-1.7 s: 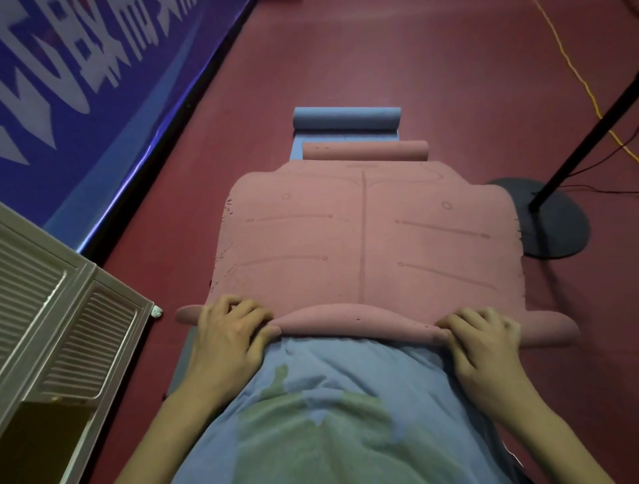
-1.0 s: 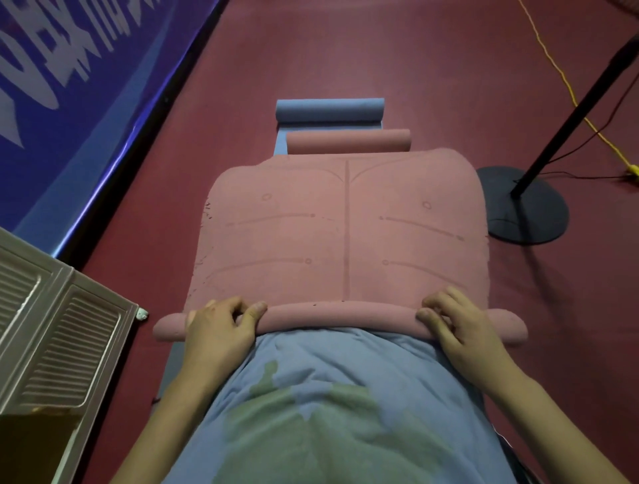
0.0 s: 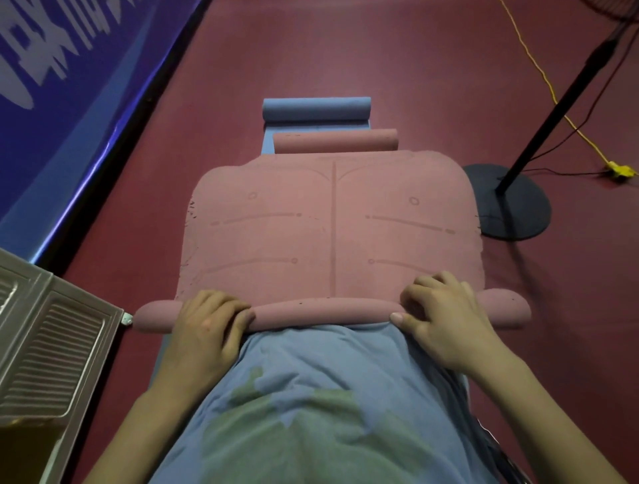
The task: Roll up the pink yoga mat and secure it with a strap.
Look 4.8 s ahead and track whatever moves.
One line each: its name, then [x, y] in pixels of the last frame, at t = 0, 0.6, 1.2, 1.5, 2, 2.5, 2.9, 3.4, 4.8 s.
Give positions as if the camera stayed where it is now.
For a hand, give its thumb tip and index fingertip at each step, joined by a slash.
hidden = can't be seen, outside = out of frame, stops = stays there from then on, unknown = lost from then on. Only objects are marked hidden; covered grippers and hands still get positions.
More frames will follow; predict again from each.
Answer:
pink yoga mat: [332, 242] [334, 237] [333, 237] [335, 236] [333, 229] [334, 227] [337, 222] [344, 218] [340, 208]
left hand: [248, 310]/[242, 312] [263, 303]/[254, 317] [269, 310]/[246, 324] [265, 302]/[258, 295] [268, 295]/[255, 299] [263, 273]/[252, 287] [267, 265]/[248, 274] [285, 286]/[259, 283] [293, 283]/[270, 264]
right hand: [388, 312]/[408, 310] [392, 297]/[402, 300] [382, 331]/[414, 325] [390, 324]/[409, 324] [391, 272]/[402, 292] [380, 303]/[401, 288] [385, 272]/[392, 276] [384, 272]/[394, 267] [369, 236]/[384, 231]

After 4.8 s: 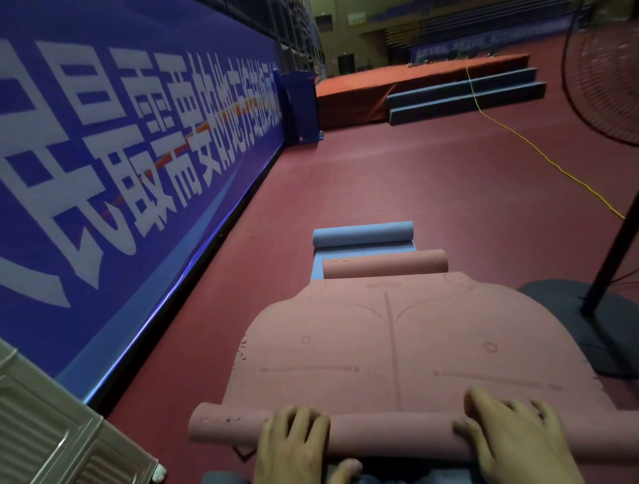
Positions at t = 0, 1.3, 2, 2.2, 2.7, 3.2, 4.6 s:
pink yoga mat: [404, 364] [401, 343] [394, 333] [392, 335] [396, 391] [398, 382] [399, 358]
left hand: [353, 466]/[325, 434] [346, 407]/[340, 383] [365, 397]/[343, 358] [364, 393]/[343, 360] outside/[337, 483] outside/[335, 462] [369, 448]/[352, 394]
right hand: [446, 406]/[464, 398] [435, 372]/[451, 372] [423, 400]/[445, 367] [429, 392]/[441, 363] outside/[479, 460] outside/[469, 450] [446, 457]/[440, 395]

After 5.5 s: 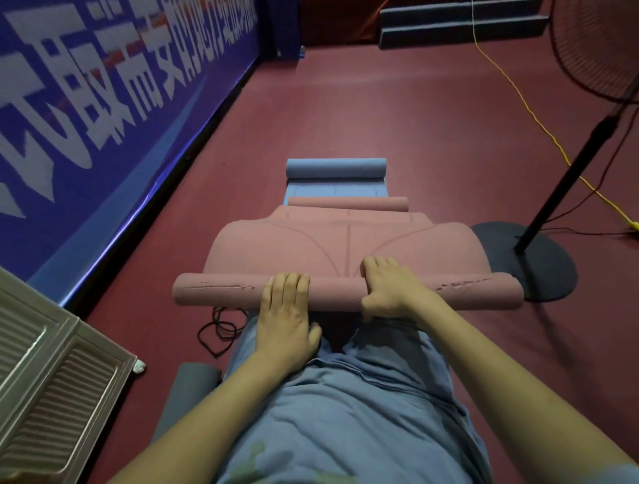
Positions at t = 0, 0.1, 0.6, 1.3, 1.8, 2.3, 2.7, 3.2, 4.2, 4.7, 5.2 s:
pink yoga mat: [347, 261] [348, 261] [348, 251] [352, 298] [351, 290] [351, 282] [348, 274] [349, 275] [340, 265] [343, 258] [341, 250]
left hand: [313, 328]/[302, 280] [315, 326]/[304, 279] [322, 303]/[308, 267] [288, 387]/[294, 357] [297, 366]/[298, 338] [305, 355]/[306, 318] [296, 356]/[306, 312] [302, 336]/[309, 300] [304, 331]/[307, 277] [312, 329]/[312, 272] [313, 291]/[314, 260]
right hand: [363, 314]/[368, 277] [364, 311]/[367, 277] [353, 305]/[364, 269] [368, 369]/[368, 336] [363, 365]/[358, 319] [364, 359]/[350, 315] [355, 351]/[347, 300] [352, 331]/[364, 289] [362, 324]/[359, 279] [355, 315]/[362, 263] [353, 294]/[358, 258]

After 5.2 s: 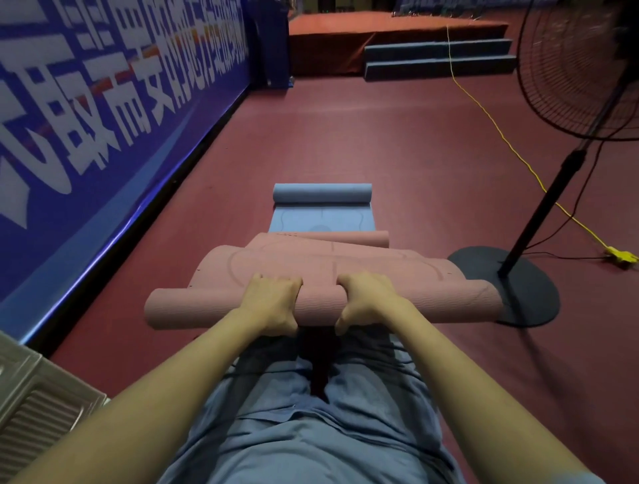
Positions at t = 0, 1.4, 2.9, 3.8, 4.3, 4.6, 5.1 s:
pink yoga mat: [321, 283] [318, 309] [323, 294] [308, 353] [299, 342] [297, 338] [302, 334]
left hand: [292, 326]/[295, 293] [291, 377]/[293, 314] [287, 341]/[285, 304] [255, 439]/[243, 384] [250, 419]/[248, 348] [251, 419]/[244, 356] [245, 402]/[254, 343]
right hand: [334, 330]/[340, 291] [344, 371]/[335, 315] [393, 339]/[373, 282] [428, 431]/[396, 367] [429, 414]/[391, 356] [417, 418]/[388, 349] [401, 396]/[392, 330]

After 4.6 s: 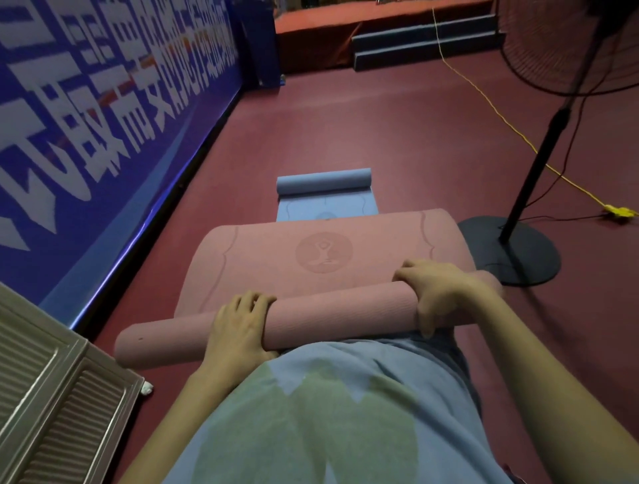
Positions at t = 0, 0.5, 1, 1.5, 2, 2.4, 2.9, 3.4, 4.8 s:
pink yoga mat: [318, 285] [321, 283] [320, 280] [317, 273] [319, 263] [318, 266] [326, 293] [325, 286] [317, 277]
left hand: [285, 354]/[273, 308] [279, 340]/[280, 297] [287, 325]/[280, 283] [285, 329]/[276, 280] [295, 314]/[287, 265] [289, 312]/[286, 265] [291, 351]/[287, 307] [282, 348]/[289, 288] [285, 332]/[284, 282]
right hand: [426, 336]/[397, 289] [411, 324]/[399, 272] [404, 315]/[396, 265] [398, 307]/[393, 258] [386, 296]/[389, 245] [398, 299]/[394, 253] [417, 345]/[412, 298] [400, 335]/[396, 299] [374, 295]/[389, 254]

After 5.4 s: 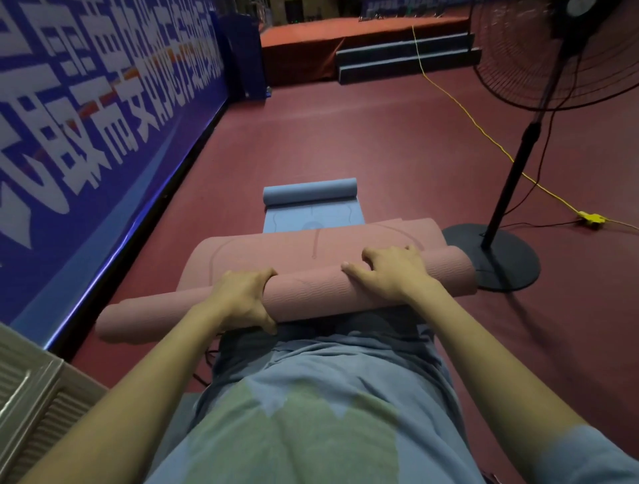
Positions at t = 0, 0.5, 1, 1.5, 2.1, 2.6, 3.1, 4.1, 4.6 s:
pink yoga mat: [304, 279] [307, 297] [309, 288] [304, 283] [306, 280] [310, 298] [310, 283] [303, 272] [315, 293]
left hand: [279, 333]/[279, 283] [271, 364]/[279, 320] [269, 326]/[275, 270] [275, 304]/[267, 278] [282, 328]/[266, 286] [277, 362]/[273, 318] [273, 322]/[276, 268] [282, 327]/[273, 275] [280, 358]/[274, 311]
right hand: [345, 263]/[371, 270] [347, 301]/[378, 288] [354, 282]/[374, 278] [345, 269]/[367, 266] [341, 255]/[360, 267] [349, 276]/[366, 287] [349, 264]/[365, 275] [329, 247]/[354, 254] [345, 271]/[366, 286]

